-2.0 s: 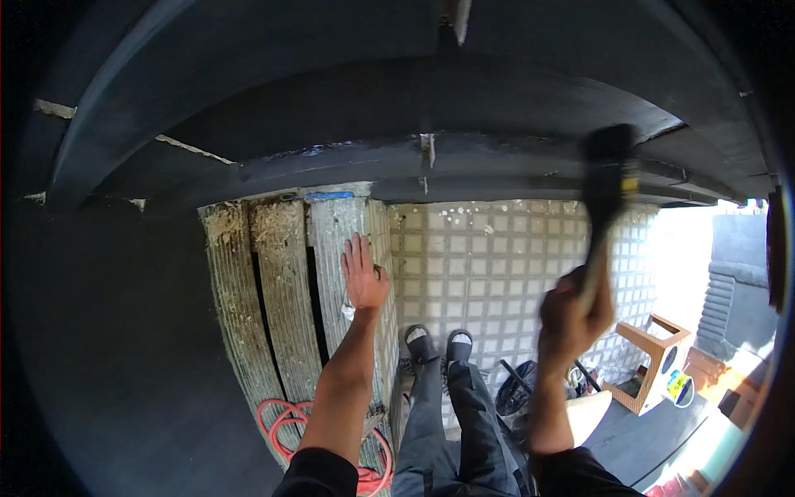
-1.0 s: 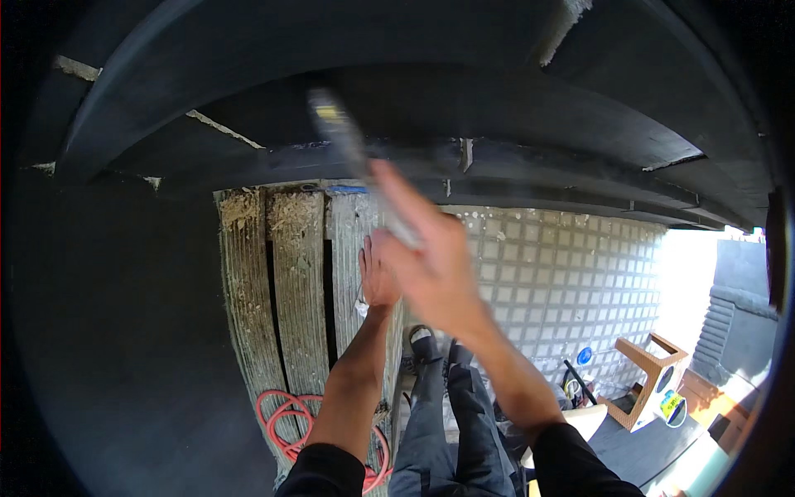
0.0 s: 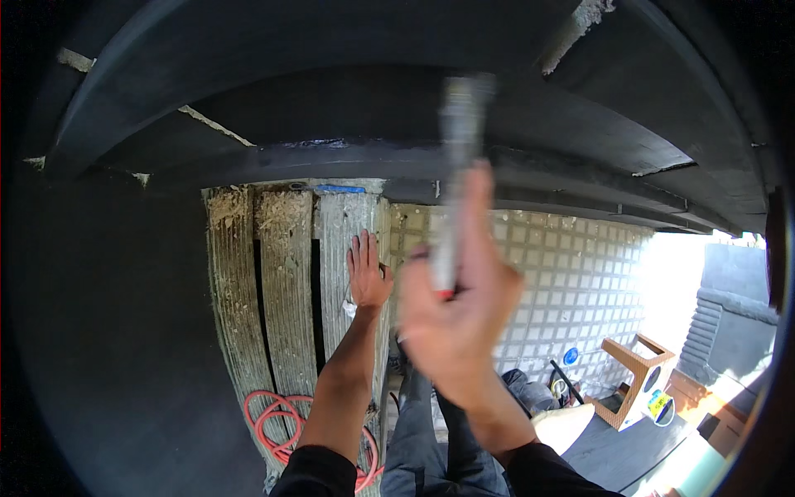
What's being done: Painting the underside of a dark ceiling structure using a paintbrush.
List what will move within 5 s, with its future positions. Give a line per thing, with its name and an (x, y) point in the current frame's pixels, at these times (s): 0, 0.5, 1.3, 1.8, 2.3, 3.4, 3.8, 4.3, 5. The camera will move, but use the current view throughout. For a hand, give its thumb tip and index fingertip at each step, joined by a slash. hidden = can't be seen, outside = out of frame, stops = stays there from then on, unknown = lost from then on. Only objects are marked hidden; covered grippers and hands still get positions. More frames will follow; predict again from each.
paintbrush with red-tipped handle: (460, 162) (480, 149) (686, 209) (467, 163) (238, 181) (457, 139) (222, 172) (390, 146) (512, 192)
left hand: (384, 264)/(372, 234) (391, 264)/(379, 233) (389, 264)/(376, 231) (395, 267)/(381, 234) (386, 271)/(370, 238) (398, 262)/(382, 230) stops
right hand: (427, 256)/(472, 168) (482, 246)/(489, 168) (666, 255)/(682, 222) (435, 245)/(487, 166) (250, 254)/(252, 174) (399, 202)/(458, 143) (237, 243)/(241, 174) (352, 229)/(395, 170) (463, 250)/(498, 212)

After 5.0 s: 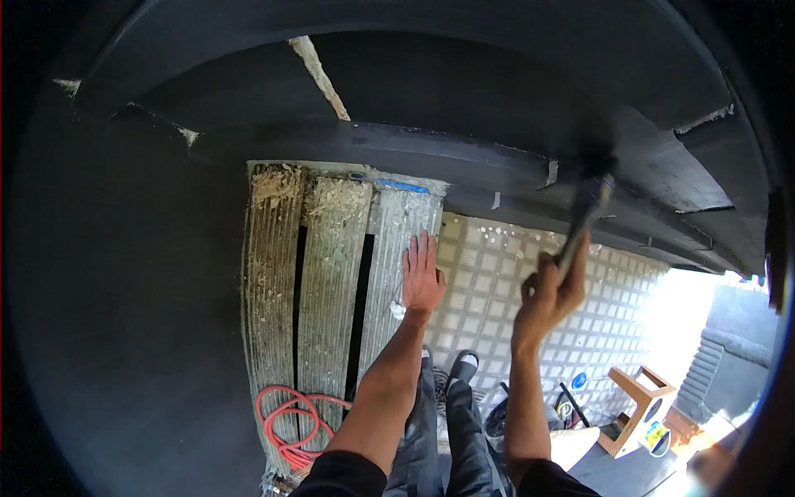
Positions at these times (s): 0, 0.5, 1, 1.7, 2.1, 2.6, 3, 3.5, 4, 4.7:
paintbrush with red-tipped handle: (585, 214) (353, 197) (432, 158) (565, 178) (388, 209) (477, 179) (643, 244) (603, 210) (668, 237) (576, 229)
right hand: (538, 262)/(568, 230) (371, 254)/(389, 192) (396, 228)/(445, 173) (503, 231)/(559, 192) (413, 282)/(432, 220) (442, 248)/(483, 194) (602, 282)/(620, 259) (578, 247)/(599, 224) (660, 259)/(664, 245) (584, 264)/(587, 239)

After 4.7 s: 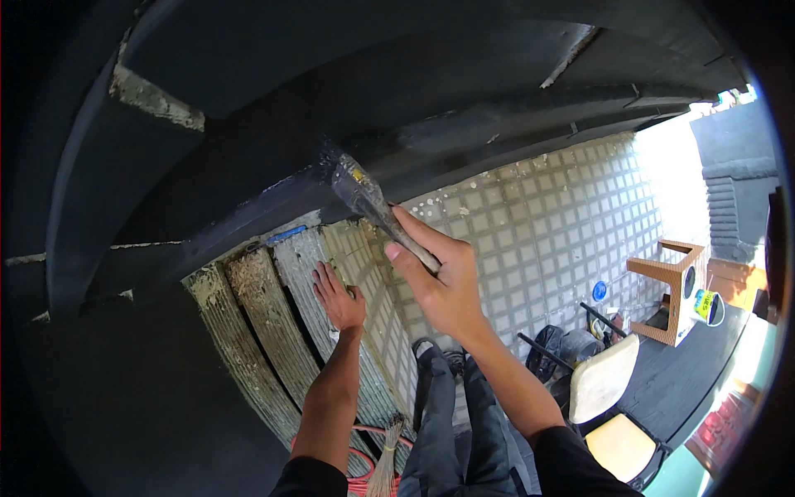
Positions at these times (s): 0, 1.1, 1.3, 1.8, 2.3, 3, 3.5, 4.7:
paintbrush with red-tipped handle: (376, 209) (559, 141) (462, 169) (474, 161) (579, 127) (406, 211) (402, 184) (580, 134)
right hand: (403, 240)/(410, 204) (559, 162)/(545, 159) (490, 193)/(475, 189) (494, 181)/(477, 167) (594, 155)/(583, 134) (435, 246)/(426, 217) (409, 219)/(394, 208) (587, 166)/(573, 157)

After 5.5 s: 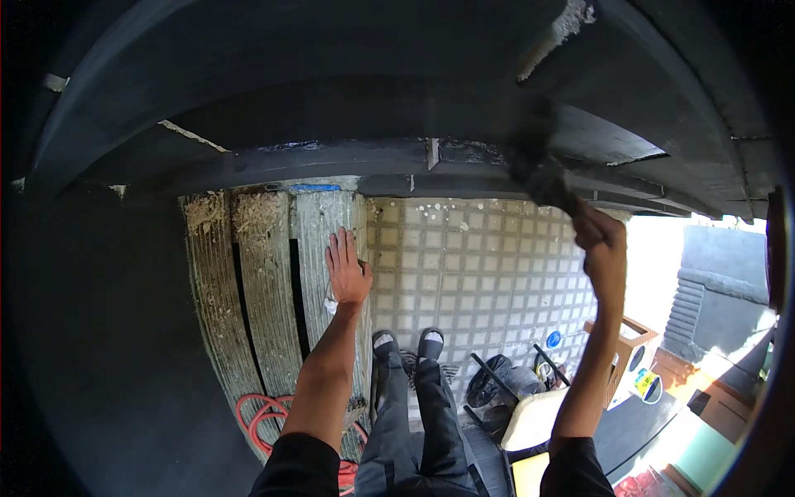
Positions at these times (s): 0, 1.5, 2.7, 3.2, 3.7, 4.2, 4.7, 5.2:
paintbrush with red-tipped handle: (555, 190) (541, 186) (490, 192) (413, 183) (480, 161) (292, 174) (449, 164) (274, 163)
right hand: (579, 222)/(576, 202) (583, 199)/(560, 185) (506, 205)/(505, 192) (416, 185)/(418, 173) (499, 151)/(498, 165) (278, 178)/(296, 171) (470, 156)/(469, 158) (286, 156)/(292, 155)

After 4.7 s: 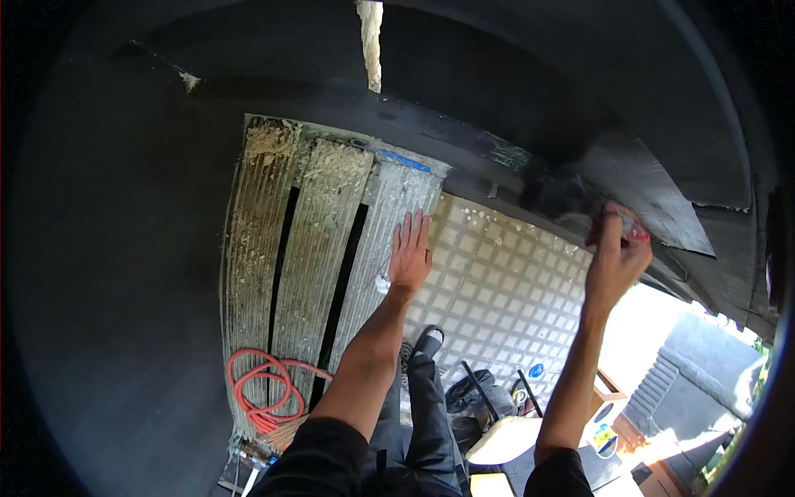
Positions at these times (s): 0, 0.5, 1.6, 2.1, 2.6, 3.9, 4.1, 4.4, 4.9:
paintbrush with red-tipped handle: (586, 206) (462, 133) (554, 206) (514, 181) (407, 154) (411, 161) (519, 202) (428, 170) (578, 229)
right hand: (609, 211)/(601, 209) (487, 136)/(483, 136) (580, 235)/(574, 223) (557, 207)/(551, 197) (440, 180)/(437, 168) (397, 182)/(394, 182) (507, 227)/(498, 221) (396, 181)/(398, 185) (564, 262)/(565, 251)

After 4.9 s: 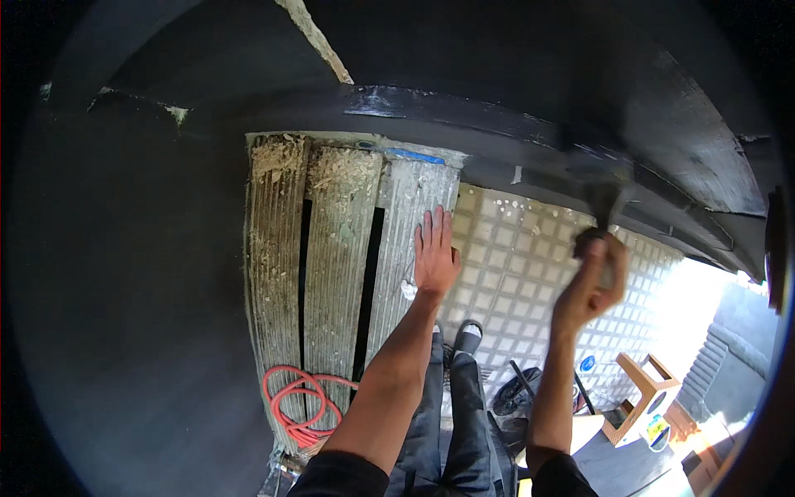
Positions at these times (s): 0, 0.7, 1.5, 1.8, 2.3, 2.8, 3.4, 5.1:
paintbrush with red-tipped handle: (604, 201) (438, 156) (651, 223) (619, 199) (415, 142) (661, 225) (414, 158) (470, 192)
left hand: (454, 251)/(447, 212) (449, 253)/(442, 217) (450, 250)/(444, 214) (455, 251)/(446, 214) (447, 250)/(441, 216) (451, 251)/(443, 214) (451, 248)/(448, 215) (448, 255)/(436, 224)
right hand: (593, 243)/(594, 230) (396, 193)/(459, 148) (637, 256)/(651, 239) (599, 224)/(621, 211) (408, 192)/(433, 145) (647, 262)/(662, 244) (405, 205)/(430, 163) (427, 244)/(456, 198)

